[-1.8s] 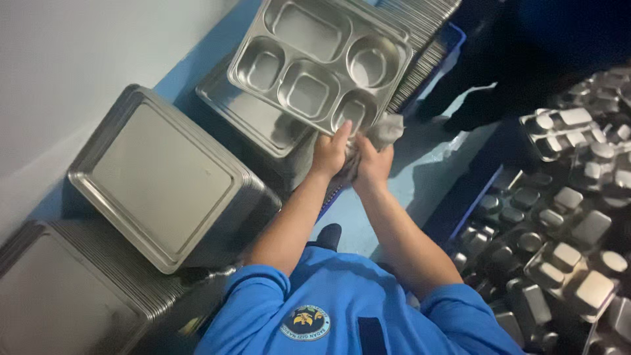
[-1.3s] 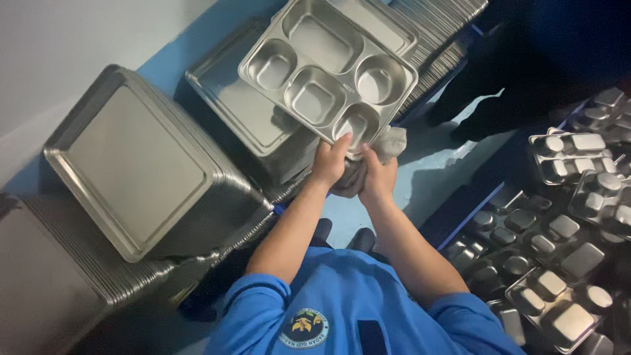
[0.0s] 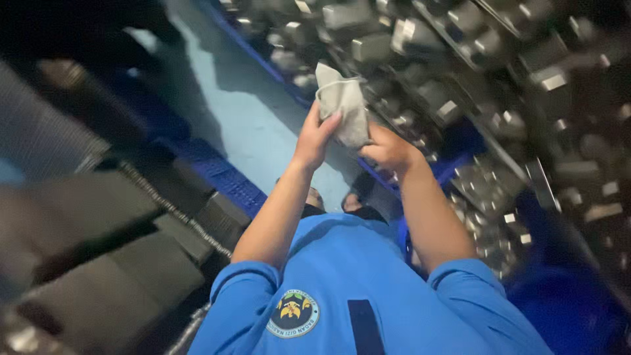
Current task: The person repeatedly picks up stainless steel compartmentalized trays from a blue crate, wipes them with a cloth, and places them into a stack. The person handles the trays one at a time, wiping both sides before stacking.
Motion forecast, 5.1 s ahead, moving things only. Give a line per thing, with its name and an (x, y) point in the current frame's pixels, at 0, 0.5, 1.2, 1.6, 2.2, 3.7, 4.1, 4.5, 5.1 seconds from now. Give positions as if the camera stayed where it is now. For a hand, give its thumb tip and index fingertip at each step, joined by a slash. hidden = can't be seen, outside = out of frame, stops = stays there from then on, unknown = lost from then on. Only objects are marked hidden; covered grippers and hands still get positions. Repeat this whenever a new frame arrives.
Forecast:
grey wiping cloth: (342, 106) (482, 140) (530, 134) (518, 146) (444, 165) (463, 201) (467, 203) (462, 194) (452, 192)
steel compartment tray: hidden hidden hidden hidden hidden hidden (433, 34) (433, 34) (379, 41)
steel compartment tray: hidden hidden hidden hidden hidden (458, 168) (469, 183) (468, 182) (482, 182)
left hand: (334, 121)/(331, 99) (460, 153)/(454, 106) (456, 90)/(471, 81) (473, 93)/(467, 87) (432, 175)/(439, 166) (400, 87)/(392, 94) (389, 97)/(396, 103) (377, 95)/(389, 96) (374, 100)/(383, 103)
right hand: (366, 155)/(348, 136) (516, 146)/(497, 130) (608, 170)/(614, 161) (599, 171)/(598, 176) (455, 172)/(449, 169) (482, 195)/(475, 188) (490, 204)/(484, 196) (484, 196)/(481, 192) (470, 191)/(466, 185)

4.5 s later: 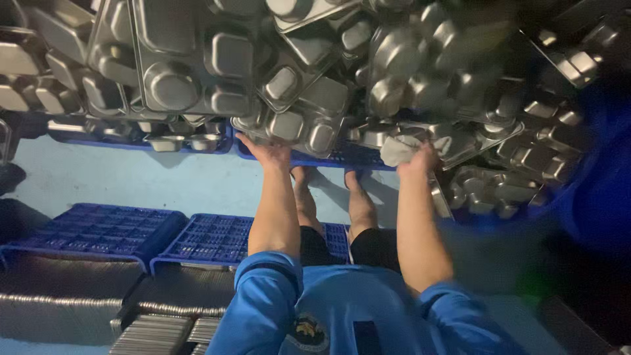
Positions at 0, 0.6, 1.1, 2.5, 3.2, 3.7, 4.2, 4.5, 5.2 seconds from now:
grey wiping cloth: (406, 149) (395, 154) (396, 151) (391, 151) (390, 151) (388, 151) stops
steel compartment tray: (195, 49) (199, 82) (214, 137) (221, 139) (220, 139) (223, 135) (228, 119) stops
steel compartment tray: (404, 133) (417, 124) (424, 118) (436, 120) (435, 120) (434, 120) (433, 121) (432, 122) (427, 118)
left hand: (239, 136)/(258, 118) (237, 146)/(259, 129) (241, 150)/(268, 135) (249, 156)/(275, 145) (249, 155)/(279, 148) (253, 150)/(276, 145) (264, 140)/(280, 148) (265, 139)/(277, 147) (260, 142)/(275, 144)
right hand: (428, 138)/(424, 133) (411, 142)/(405, 136) (411, 142)/(405, 137) (409, 142)/(400, 137) (408, 141)/(399, 135) (405, 140)/(397, 136) (402, 146)/(396, 142) stops

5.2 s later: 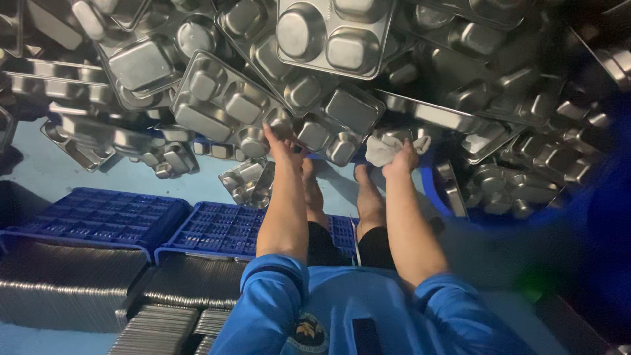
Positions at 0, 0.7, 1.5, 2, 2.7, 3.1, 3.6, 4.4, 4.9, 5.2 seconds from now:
grey wiping cloth: (390, 149) (390, 150) (390, 158) (391, 164) (385, 165) (412, 185) (449, 194) (460, 197) (491, 222) (564, 211)
steel compartment tray: (229, 104) (231, 103) (235, 105) (235, 120) (261, 111) (264, 98) (266, 127) (346, 4) (462, 18) (462, 18)
steel compartment tray: (434, 112) (434, 115) (431, 117) (416, 122) (385, 136) (425, 123) (465, 93) (498, 104) (466, 144) (464, 141)
left hand: (265, 128)/(279, 130) (266, 128)/(282, 129) (260, 128)/(273, 128) (260, 142)/(270, 130) (277, 141)/(288, 137) (282, 128)/(289, 124) (285, 131)/(308, 123) (370, 46)/(329, 11) (350, 90)/(386, 83) (393, 112)/(404, 119)
right hand: (408, 139)/(403, 137) (408, 141)/(405, 140) (407, 148)/(405, 145) (408, 153)/(405, 149) (408, 150)/(407, 148) (433, 167)/(426, 148) (489, 178)/(481, 143) (509, 179)/(502, 152) (586, 200)/(575, 149) (456, 266)/(532, 237)

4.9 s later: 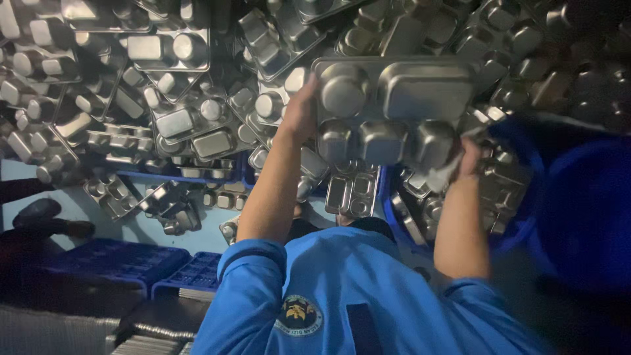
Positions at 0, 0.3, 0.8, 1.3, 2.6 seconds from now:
grey wiping cloth: (434, 177) (428, 100) (355, 143) (359, 162) (471, 73)
steel compartment tray: (392, 110) (387, 102) (378, 66) (353, 52) (379, 78)
left hand: (310, 76)/(334, 78) (337, 84)/(348, 97) (323, 80)/(335, 100) (288, 96)/(314, 99) (276, 99)/(295, 105)
right hand: (480, 137)/(469, 113) (392, 172)/(416, 117) (331, 157)/(340, 128) (357, 149)/(382, 121) (496, 44)/(493, 42)

